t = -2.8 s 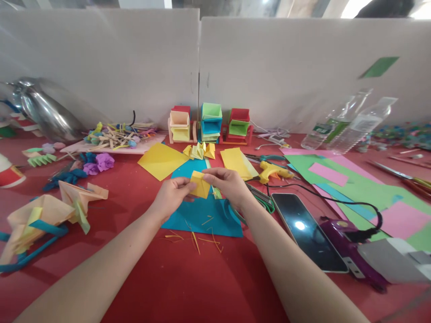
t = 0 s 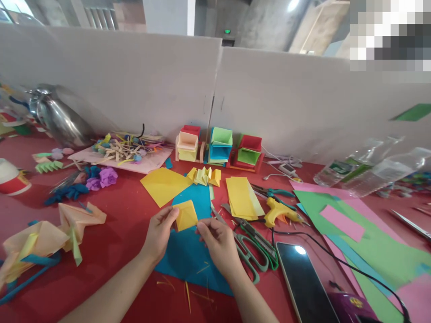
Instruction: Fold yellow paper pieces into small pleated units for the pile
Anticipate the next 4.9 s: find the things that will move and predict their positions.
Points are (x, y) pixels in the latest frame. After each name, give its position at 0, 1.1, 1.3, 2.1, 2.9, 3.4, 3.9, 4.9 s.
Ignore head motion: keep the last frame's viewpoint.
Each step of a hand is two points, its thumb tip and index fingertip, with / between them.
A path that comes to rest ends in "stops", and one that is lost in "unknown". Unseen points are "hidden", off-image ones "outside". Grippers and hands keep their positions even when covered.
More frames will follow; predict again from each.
folded yellow paper square: (185, 215) (200, 213) (202, 215) (203, 228) (201, 229) (201, 236) (193, 228) (181, 210)
small pleated yellow paper unit: (215, 177) (215, 177) (215, 177) (215, 177) (215, 177) (215, 177) (215, 177) (198, 208)
left hand: (179, 209)/(181, 217) (193, 214)/(195, 222) (195, 217)/(197, 225) (200, 224)/(201, 230) (200, 224)/(206, 218) (204, 230)/(206, 226) (193, 216)/(198, 218) (180, 208)/(183, 202)
right hand: (197, 223)/(195, 231) (203, 226)/(205, 237) (202, 227)/(207, 239) (212, 223)/(211, 228) (207, 226)/(212, 234) (209, 224)/(206, 226) (218, 199)/(217, 192) (203, 215)/(201, 204)

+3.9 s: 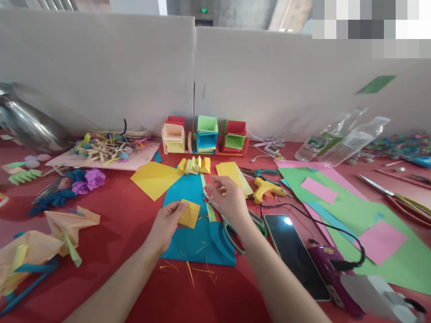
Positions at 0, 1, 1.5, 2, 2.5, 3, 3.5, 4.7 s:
folded yellow paper square: (189, 214) (175, 199) (186, 207) (191, 211) (181, 203) (193, 209) (188, 241) (186, 240)
small pleated yellow paper unit: (205, 166) (192, 195) (192, 201) (197, 203) (212, 172) (204, 173) stops
left hand: (187, 203)/(192, 204) (173, 197)/(176, 192) (181, 199)/(185, 196) (189, 204)/(194, 202) (178, 198)/(182, 193) (187, 206)/(186, 202) (175, 240)/(186, 244) (179, 252)/(181, 257)
right hand: (209, 184)/(208, 178) (197, 201)/(194, 192) (194, 204)/(195, 202) (195, 203)/(196, 199) (218, 172)/(215, 171) (195, 217)/(193, 209) (198, 256)/(193, 248) (196, 250)/(192, 254)

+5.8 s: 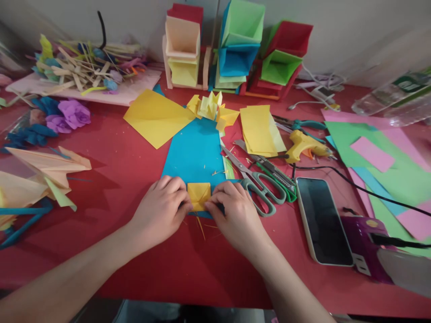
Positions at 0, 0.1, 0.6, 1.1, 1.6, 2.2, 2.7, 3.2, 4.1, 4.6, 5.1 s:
folded yellow paper square: (199, 196) (198, 197) (199, 197) (199, 197) (199, 198) (199, 210) (203, 213) (200, 215) (197, 223) (194, 223) (191, 220)
left hand: (191, 202)/(185, 207) (191, 202)/(185, 207) (191, 203)/(187, 200) (190, 203)/(188, 202) (193, 219)/(194, 204) (195, 199)/(195, 201) (204, 205)/(207, 201) (198, 201)/(203, 210) (199, 208)/(198, 218) (195, 200)/(195, 216) (198, 202)/(195, 211)
right hand: (208, 202)/(209, 207) (207, 202)/(209, 207) (206, 202)/(210, 203) (208, 202)/(210, 201) (207, 210)/(203, 208) (216, 201)/(209, 196) (213, 199)/(203, 200) (211, 205)/(202, 203) (209, 210)/(202, 207) (207, 215)/(201, 206) (206, 217)/(197, 208)

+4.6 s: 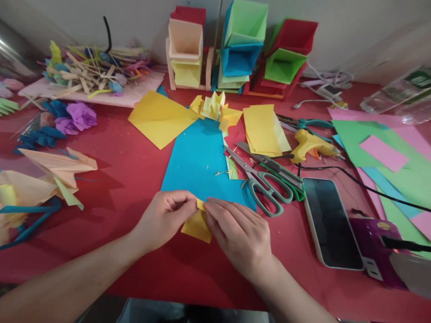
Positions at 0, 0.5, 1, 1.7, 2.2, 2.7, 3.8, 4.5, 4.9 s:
folded yellow paper square: (198, 223) (195, 220) (203, 215) (202, 214) (201, 215) (200, 215) (198, 217) (194, 224) (191, 222)
left hand: (199, 201)/(199, 216) (201, 202)/(199, 211) (205, 214)/(205, 213) (201, 202)/(206, 209) (205, 207)/(205, 212) (204, 206)/(203, 214) (203, 206)/(200, 217) (203, 204)/(193, 215) (198, 196)/(190, 214)
right hand: (210, 215)/(204, 206) (209, 218)/(200, 208) (215, 208)/(208, 209) (212, 208)/(212, 208) (209, 212)/(212, 213) (209, 212)/(211, 215) (210, 213)/(210, 222) (205, 215)/(207, 223) (207, 217)/(211, 228)

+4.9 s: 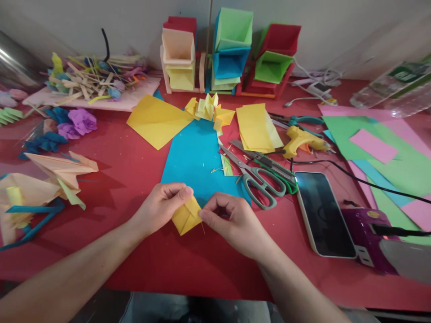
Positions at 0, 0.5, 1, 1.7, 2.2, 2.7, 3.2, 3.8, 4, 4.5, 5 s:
folded yellow paper square: (187, 214) (196, 205) (201, 204) (199, 206) (196, 211) (197, 210) (206, 193) (221, 174) (223, 161) (215, 159) (203, 167)
left hand: (194, 190)/(186, 208) (197, 195)/(197, 195) (195, 192)/(198, 193) (193, 195)/(198, 196) (197, 199)/(198, 206) (194, 196)/(195, 201) (185, 182)/(189, 182) (217, 176)/(222, 184) (222, 172)/(224, 185) (200, 162)/(217, 160) (201, 167)/(210, 168)
right hand: (202, 210)/(207, 220) (209, 197)/(211, 205) (212, 194)/(209, 194) (210, 196)/(207, 201) (204, 201)/(201, 205) (207, 199)/(204, 202) (222, 190)/(219, 194) (234, 180)/(226, 174) (228, 171)/(223, 169) (213, 177)/(215, 173) (206, 185)/(205, 184)

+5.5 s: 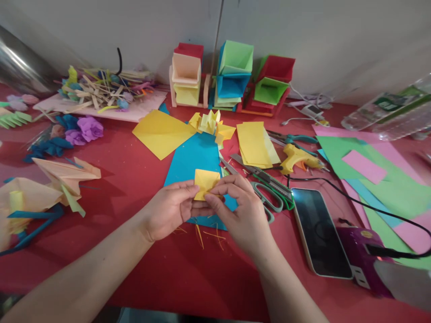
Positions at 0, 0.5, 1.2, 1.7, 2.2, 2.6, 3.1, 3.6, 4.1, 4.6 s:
folded yellow paper square: (206, 184) (209, 186) (208, 187) (202, 176) (206, 179) (205, 180) (202, 183) (203, 185) stops
left hand: (203, 186)/(211, 185) (214, 196)/(223, 191) (212, 196)/(223, 188) (207, 185)/(215, 168) (202, 179)/(212, 179) (203, 179)/(210, 180) (203, 181)/(212, 181) (203, 182)/(213, 182) (210, 187)/(216, 186) (213, 198)/(217, 189)
right hand: (210, 194)/(211, 199) (213, 196)/(213, 202) (211, 195)/(217, 199) (214, 188)/(219, 187) (215, 190)/(214, 201) (215, 189)/(219, 185) (212, 194)/(211, 194) (215, 191)/(215, 196) stops

